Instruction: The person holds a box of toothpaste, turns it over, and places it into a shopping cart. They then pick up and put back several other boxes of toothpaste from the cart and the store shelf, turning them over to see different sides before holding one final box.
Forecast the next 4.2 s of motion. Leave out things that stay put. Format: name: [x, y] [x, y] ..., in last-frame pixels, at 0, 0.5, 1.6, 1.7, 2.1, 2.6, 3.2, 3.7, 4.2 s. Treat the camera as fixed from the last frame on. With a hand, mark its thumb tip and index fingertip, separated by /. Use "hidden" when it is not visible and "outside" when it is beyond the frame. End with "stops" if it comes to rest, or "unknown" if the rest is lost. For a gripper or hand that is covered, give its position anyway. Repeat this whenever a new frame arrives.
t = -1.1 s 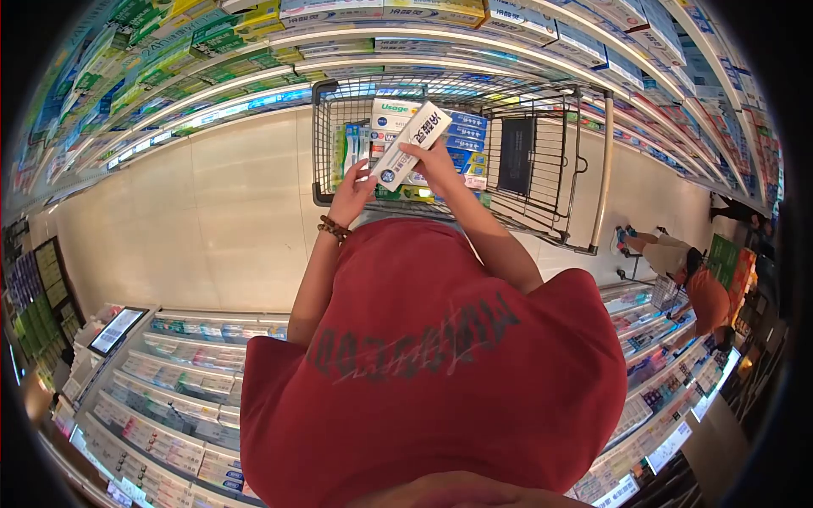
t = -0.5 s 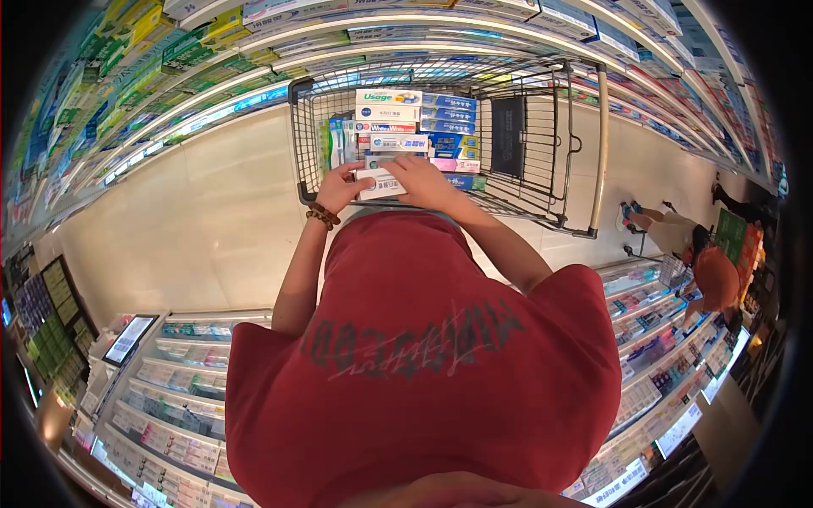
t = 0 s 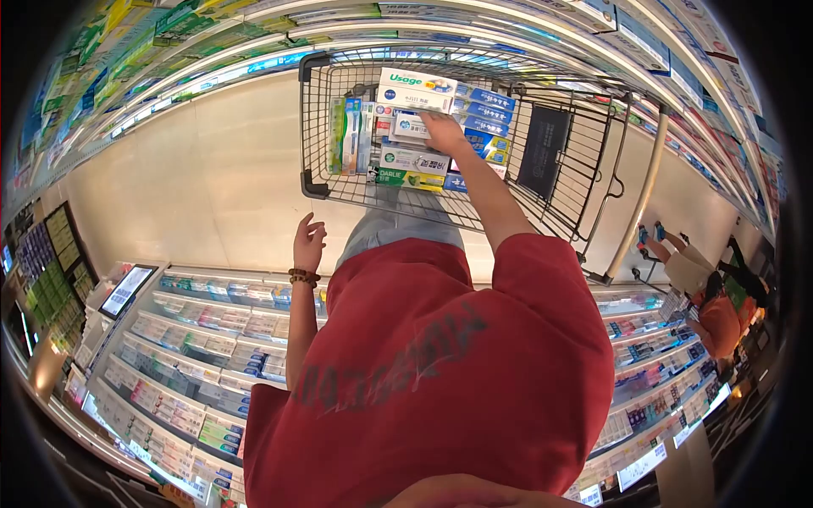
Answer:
wire shopping cart: [470, 146] [470, 146] [470, 146] [470, 146] [477, 140] [481, 139] [522, 152] [531, 135] [540, 144]
left hand: [321, 227]/[312, 213] [323, 236]/[314, 219] [324, 234]/[317, 217] [324, 232]/[317, 216] [321, 202]/[300, 183] [311, 190]/[303, 182] [383, 139]/[368, 116] unknown
right hand: [429, 141]/[422, 116] [429, 137]/[421, 108] [404, 148]/[410, 120] [404, 151]/[410, 121] [479, 139]/[506, 119] [624, 236]/[636, 238] [641, 239]/[654, 241] [653, 240]/[666, 242] [656, 240]/[667, 242]

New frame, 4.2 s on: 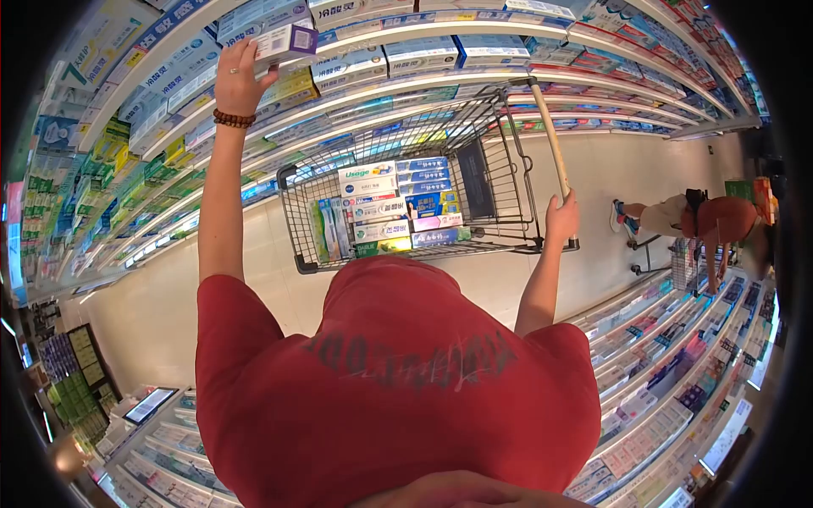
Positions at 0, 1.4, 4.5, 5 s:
white and purple toothpaste box: [269, 44] [303, 257] [349, 296] [356, 294]
wire shopping cart: [419, 188] [343, 282] stops
left hand: [278, 62]/[257, 43] [253, 275]/[298, 267] [315, 287]/[347, 297] [320, 292]/[350, 290]
right hand: [557, 198]/[572, 192] [316, 345]/[307, 342] unknown

